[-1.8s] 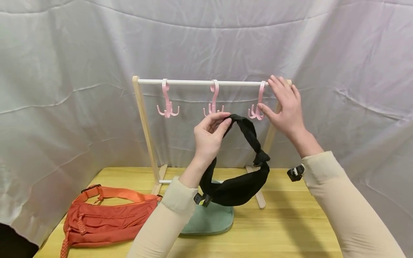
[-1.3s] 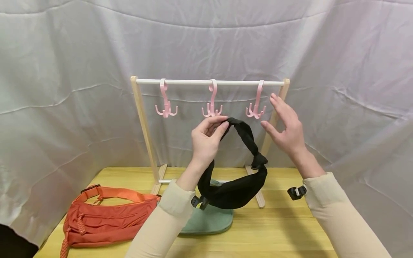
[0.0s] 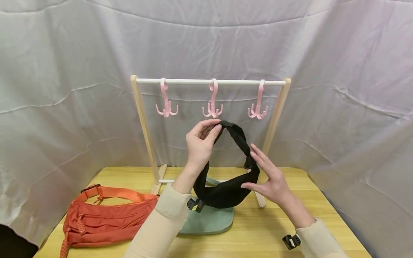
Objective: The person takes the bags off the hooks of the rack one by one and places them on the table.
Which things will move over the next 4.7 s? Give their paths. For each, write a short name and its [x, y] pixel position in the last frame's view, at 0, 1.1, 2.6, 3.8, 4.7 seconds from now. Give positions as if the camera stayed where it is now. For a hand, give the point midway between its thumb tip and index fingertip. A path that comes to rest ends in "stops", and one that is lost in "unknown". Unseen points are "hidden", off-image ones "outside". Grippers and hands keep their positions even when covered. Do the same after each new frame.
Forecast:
black crescent bag: [228, 193] [222, 195] [220, 197] [227, 195] [229, 195]
left hand: [221, 123] [206, 127] [199, 148] [189, 159] [187, 162]
right hand: [248, 169] [245, 174] [250, 172] [263, 167] [271, 168]

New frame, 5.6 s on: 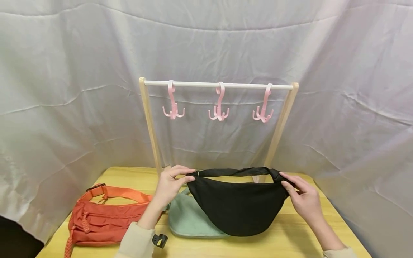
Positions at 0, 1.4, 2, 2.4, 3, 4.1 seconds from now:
black crescent bag: [239, 204] [281, 218] [294, 221] [296, 222] stops
left hand: [196, 174] [238, 187] [254, 190] [256, 189] [255, 191] [254, 193]
right hand: [283, 178] [318, 188] [328, 193] [327, 194] [326, 196] [322, 200]

